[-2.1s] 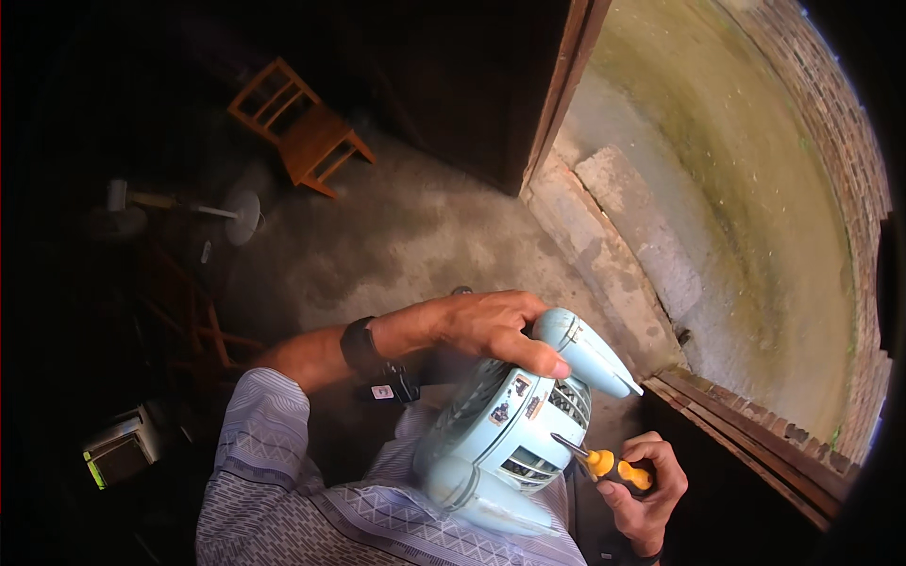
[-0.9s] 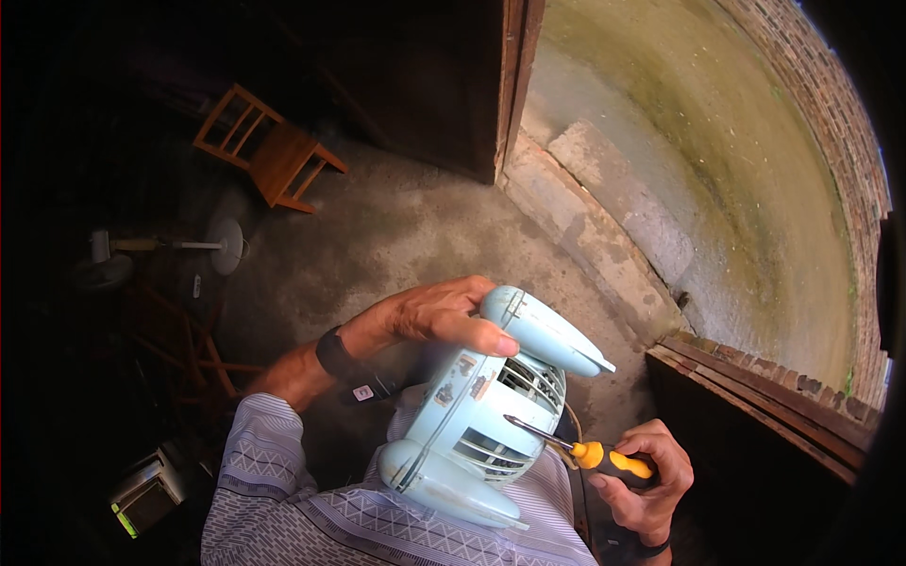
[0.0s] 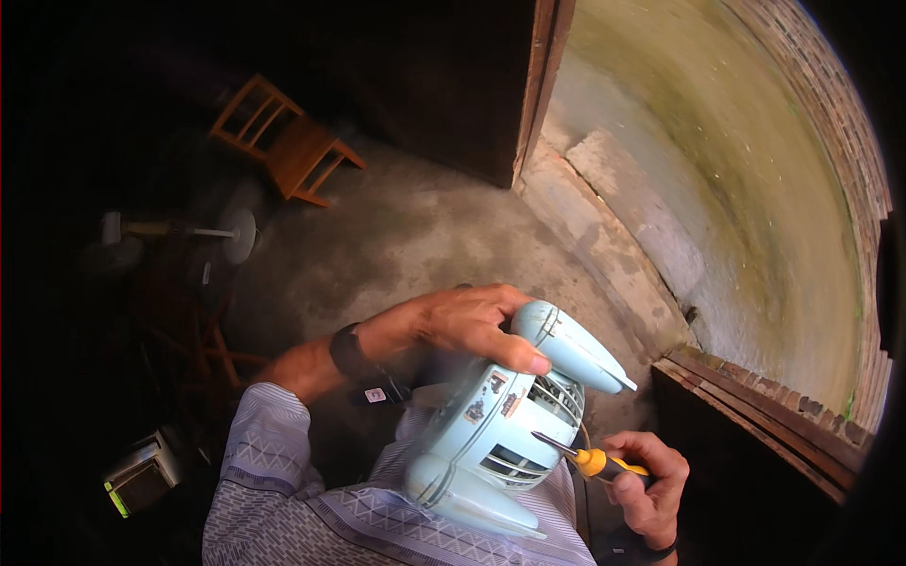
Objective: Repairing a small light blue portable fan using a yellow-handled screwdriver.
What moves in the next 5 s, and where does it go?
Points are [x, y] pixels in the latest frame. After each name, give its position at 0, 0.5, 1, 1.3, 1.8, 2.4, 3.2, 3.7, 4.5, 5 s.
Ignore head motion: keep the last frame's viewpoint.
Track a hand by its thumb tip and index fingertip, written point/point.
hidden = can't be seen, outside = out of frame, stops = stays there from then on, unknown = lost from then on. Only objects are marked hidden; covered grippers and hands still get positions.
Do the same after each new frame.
light blue portable fan: [505, 420] [499, 424] [494, 431] [490, 429] [490, 424] [479, 414] [492, 414] [491, 424] [475, 419] [480, 403]
yellow-and-black-handled screwdriver: [592, 461] [593, 461] [592, 467] [585, 470] [577, 465] [578, 466] [637, 474] [628, 372] [618, 382] [618, 340]
left hand: [535, 373]/[557, 352] [535, 377]/[553, 357] [540, 381]/[553, 364] [534, 380]/[552, 363] [523, 372]/[544, 362] [502, 360]/[535, 349] [516, 362]/[547, 350] [531, 382]/[554, 358] [530, 364]/[542, 352] [526, 328]/[535, 338]
right hand: [613, 479]/[606, 470] [584, 484]/[625, 447] [588, 486]/[611, 464] [610, 475]/[603, 476] [575, 491]/[609, 466] [577, 490]/[619, 469] [595, 492]/[618, 471] [593, 394]/[602, 359] [581, 392]/[592, 365] [584, 372]/[592, 355]

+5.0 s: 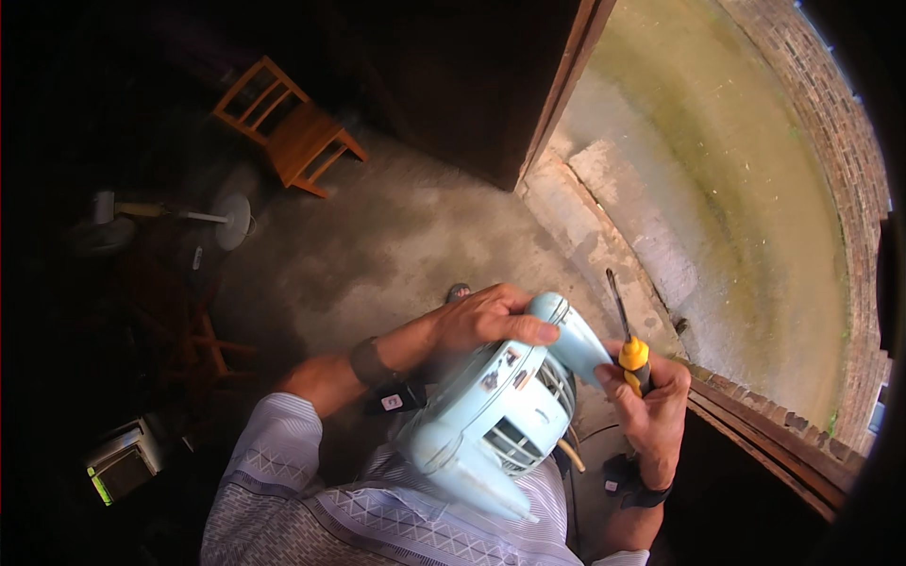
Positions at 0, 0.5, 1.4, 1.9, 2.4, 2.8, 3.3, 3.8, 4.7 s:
light blue portable fan: [498, 408] [486, 370] [501, 384] [502, 401] [495, 395] [491, 382] [484, 368] [504, 368] [494, 372]
yellow-and-black-handled screwdriver: [633, 351] [632, 409] [572, 370] [587, 391] [576, 360] [604, 309] [556, 286] [601, 405] [559, 435]
left hand: [552, 336]/[553, 345] [529, 276]/[538, 312] [538, 286]/[559, 326] [577, 301]/[599, 328] [500, 261]/[571, 297] [470, 286]/[537, 288] [494, 293]/[532, 295] [505, 291]/[556, 299] [483, 338]/[542, 306]
right hand: [599, 379]/[607, 364] [599, 433]/[626, 398] [554, 403]/[589, 339] [562, 416]/[584, 371] [568, 390]/[583, 363] [587, 351]/[598, 331] [546, 324]/[570, 294] [613, 441]/[644, 393] [611, 458]/[587, 452]

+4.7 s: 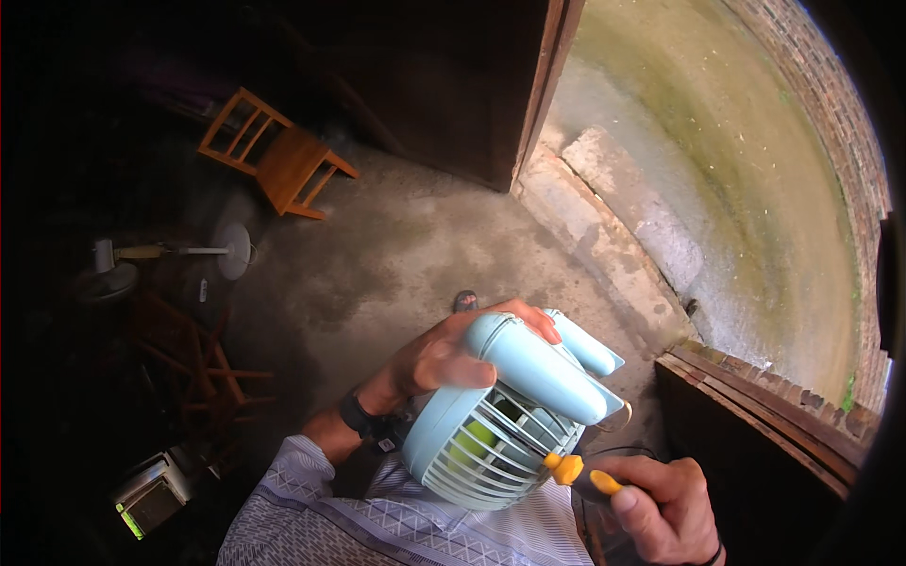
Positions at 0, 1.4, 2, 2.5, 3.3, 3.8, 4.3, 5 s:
light blue portable fan: [498, 413] [456, 426] [459, 415] [465, 421] [474, 409] [475, 398] [483, 398] [485, 397]
yellow-and-black-handled screwdriver: [565, 468] [531, 472] [535, 458] [556, 464] [560, 452] [551, 432] [561, 437] [571, 432]
left hand: [484, 385]/[542, 339] [463, 384]/[512, 341] [465, 370]/[509, 334] [481, 380]/[525, 335] [484, 363]/[524, 329] [481, 342]/[520, 322] [487, 344]/[528, 319] [492, 343]/[526, 321]
right hand: [615, 491]/[594, 480] [546, 504]/[572, 446] [546, 487]/[564, 459] [597, 484]/[580, 488] [601, 469]/[577, 482] [575, 462]/[576, 415] [618, 463]/[594, 472] [647, 475]/[607, 452]

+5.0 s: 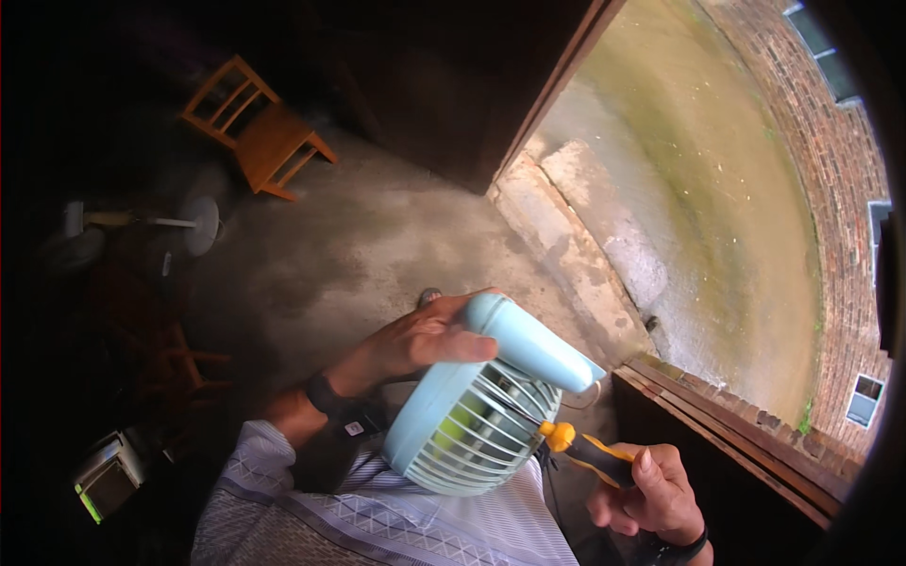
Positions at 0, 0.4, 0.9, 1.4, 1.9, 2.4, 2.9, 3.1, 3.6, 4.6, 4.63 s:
light blue portable fan: [477, 400] [470, 403] [469, 417] [466, 410] [464, 409] [465, 406] [472, 410] [472, 412] [474, 410] [461, 355] [459, 354]
yellow-and-black-handled screwdriver: [559, 436] [555, 432] [552, 455] [549, 442] [546, 441] [582, 442] [598, 379] [606, 391] [615, 399] [593, 331] [591, 337]
left hand: [490, 349]/[516, 328] [489, 353]/[515, 333] [493, 371]/[521, 342] [485, 359]/[511, 339] [483, 359]/[511, 336] [480, 353]/[507, 329] [500, 363]/[524, 313] [497, 367]/[521, 323] [501, 363]/[526, 314] [479, 258]/[499, 277] [476, 257]/[497, 277]
right hand: [635, 475]/[589, 455] [589, 463]/[606, 429] [595, 461]/[564, 485] [547, 484]/[573, 433] [564, 461]/[571, 435] [604, 456]/[614, 438] [545, 386]/[563, 357] [553, 392]/[568, 365] [559, 387]/[577, 363] [564, 344]/[571, 326] [562, 349]/[569, 331]

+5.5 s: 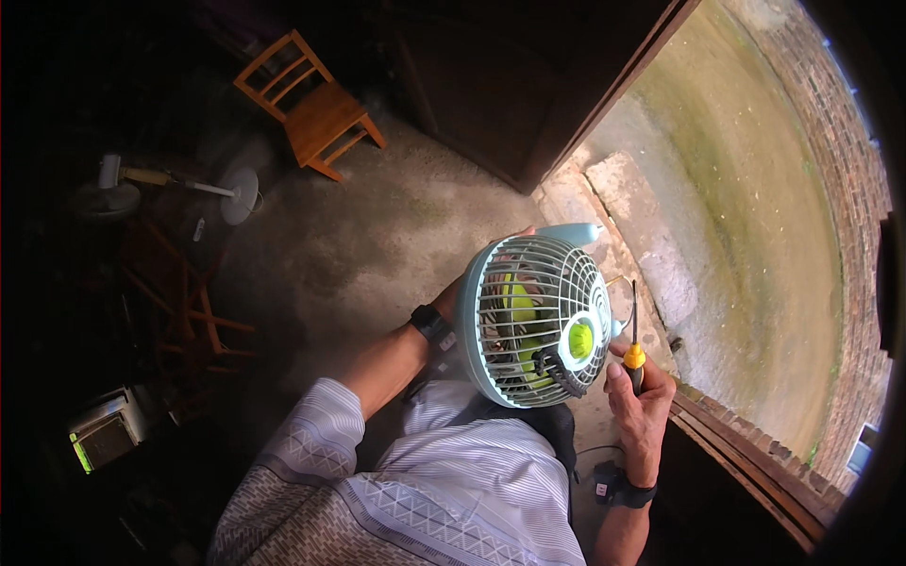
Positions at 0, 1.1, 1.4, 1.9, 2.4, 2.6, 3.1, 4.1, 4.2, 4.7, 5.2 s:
light blue portable fan: [535, 320] [523, 358] [506, 392] [496, 410] [516, 406] [556, 409] [568, 425] [515, 409] [515, 408] [477, 399] [487, 411]
yellow-and-black-handled screwdriver: [634, 354] [614, 467] [647, 458] [626, 432] [626, 398] [664, 382] [684, 384] [649, 357] [649, 366] [633, 433] [609, 416]
left hand: [516, 253]/[532, 233] [529, 287]/[553, 291] [526, 273]/[555, 286] [468, 275]/[530, 279] [477, 289]/[544, 281] [504, 389]/[575, 328] [505, 437]/[614, 374] [562, 322]/[579, 312] [567, 323]/[581, 311] [472, 271]/[520, 297] [488, 277]/[530, 305]
right hand: [608, 368]/[612, 349] [612, 482]/[628, 449] [642, 478]/[649, 451] [597, 445]/[619, 421] [583, 420]/[610, 395] [625, 392]/[640, 380] [654, 390]/[646, 387] [600, 382]/[624, 367] [599, 386]/[623, 373] [624, 458]/[645, 422] [614, 443]/[625, 417]

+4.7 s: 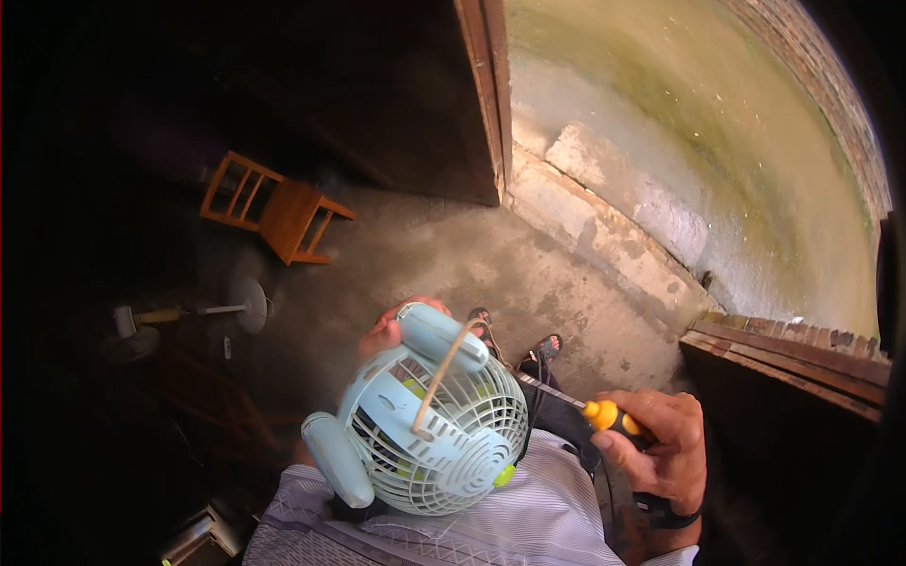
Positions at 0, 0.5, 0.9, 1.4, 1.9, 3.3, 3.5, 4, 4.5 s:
light blue portable fan: [432, 422] [442, 430] [432, 430] [399, 411] [372, 397] [383, 412] [392, 410] [517, 414] [612, 415]
yellow-and-black-handled screwdriver: [599, 413] [558, 405] [550, 415] [510, 395] [456, 392] [466, 395] [484, 406] [595, 387] [658, 390]
left hand: [382, 315]/[445, 318] [391, 315]/[452, 322] [396, 328]/[448, 330] [381, 313]/[428, 321] [385, 330]/[414, 322] [402, 342]/[428, 329] [415, 341]/[439, 329] [536, 332]/[542, 320] [625, 341]/[616, 331]
right hand: [595, 444]/[611, 398] [575, 431]/[579, 400] [574, 442]/[574, 402] [526, 422]/[531, 386] [483, 399]/[457, 417] [484, 424]/[490, 390] [512, 404]/[483, 434] [604, 418]/[603, 379] [665, 404]/[676, 379]

